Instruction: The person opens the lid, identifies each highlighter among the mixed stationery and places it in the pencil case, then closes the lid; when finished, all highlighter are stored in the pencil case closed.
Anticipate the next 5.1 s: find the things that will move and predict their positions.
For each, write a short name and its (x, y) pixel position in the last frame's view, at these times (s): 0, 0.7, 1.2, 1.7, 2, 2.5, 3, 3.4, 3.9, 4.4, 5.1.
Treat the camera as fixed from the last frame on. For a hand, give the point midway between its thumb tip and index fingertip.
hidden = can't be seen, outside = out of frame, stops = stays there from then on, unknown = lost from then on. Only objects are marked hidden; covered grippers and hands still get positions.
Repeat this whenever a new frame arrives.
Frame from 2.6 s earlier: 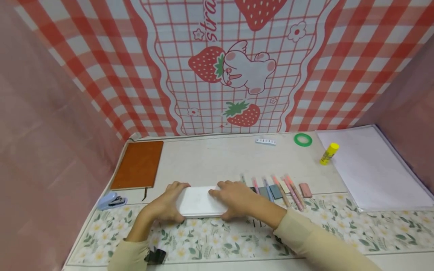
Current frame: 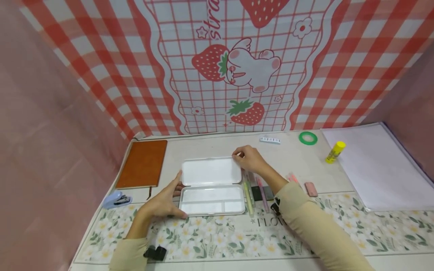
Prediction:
yellow highlighter: (248, 199) (248, 199) (248, 199) (249, 200) (249, 201) (248, 200) (251, 184) (244, 164) (212, 186) (200, 197) (201, 198)
right hand: (232, 156) (243, 179) (247, 184) (243, 188) (243, 188) (241, 187) (250, 177) (236, 161) (205, 183) (194, 196) (201, 184)

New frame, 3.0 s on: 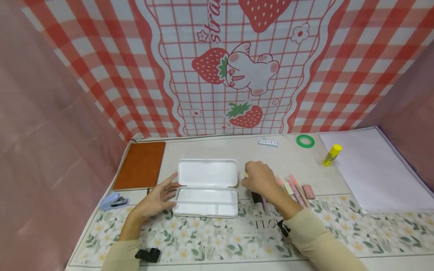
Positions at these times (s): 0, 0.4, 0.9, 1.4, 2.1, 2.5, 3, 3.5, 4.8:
yellow highlighter: (250, 185) (243, 166) (210, 187) (199, 199) stops
grey-green highlighter: (250, 192) (250, 192) (250, 192) (250, 192) (250, 192) (250, 192) (250, 192) (250, 191) (207, 179)
right hand: (248, 179) (235, 162) (203, 184) (193, 197) (200, 185) (236, 170) (246, 182) (247, 187) (201, 177)

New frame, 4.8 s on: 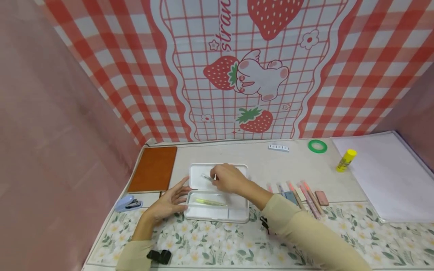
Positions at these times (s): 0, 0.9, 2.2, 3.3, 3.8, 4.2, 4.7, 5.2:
grey-green highlighter: (218, 181) (210, 199) stops
purple highlighter with pink tip: (272, 193) (272, 193) (272, 193) (273, 202) (274, 192) (253, 183) (217, 184) (207, 191)
right hand: (212, 181) (203, 199) (262, 181) (269, 189) (265, 183) (243, 178) (206, 182) (198, 190)

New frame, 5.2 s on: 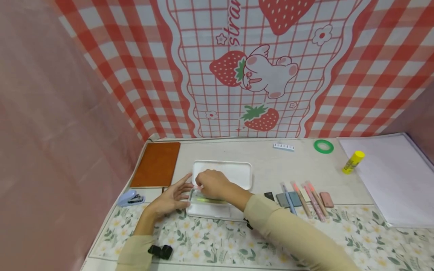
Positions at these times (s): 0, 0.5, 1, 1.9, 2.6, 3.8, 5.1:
blue highlighter: (289, 199) (289, 199) (289, 199) (289, 199) (294, 205) (235, 180) (230, 201)
right hand: (201, 188) (200, 190) (204, 188) (283, 183) (286, 188) (222, 174) (223, 197)

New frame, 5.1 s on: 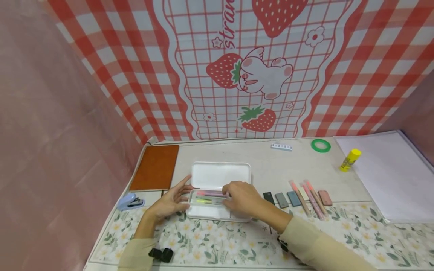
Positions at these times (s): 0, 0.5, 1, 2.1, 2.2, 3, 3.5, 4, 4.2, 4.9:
orange highlighter: (300, 198) (302, 200) (303, 203) (297, 185) (293, 183) (227, 193) (230, 199) stops
right hand: (222, 197) (274, 179) (294, 186) (287, 178) (282, 176) (214, 185) (219, 196) (222, 196) (229, 194) (304, 182)

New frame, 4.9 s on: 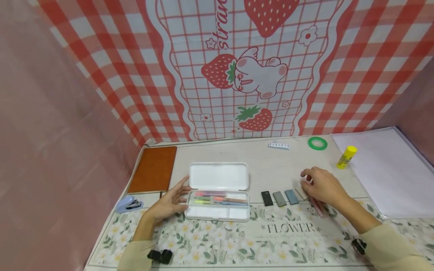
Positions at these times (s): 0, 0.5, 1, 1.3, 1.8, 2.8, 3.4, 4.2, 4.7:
pink highlighter: (315, 205) (313, 203) (313, 202) (311, 187) (283, 174) (230, 189) (228, 195) stops
right hand: (301, 180) (303, 186) (302, 185) (299, 175) (268, 170) (216, 187) (217, 193) (266, 171) (306, 178)

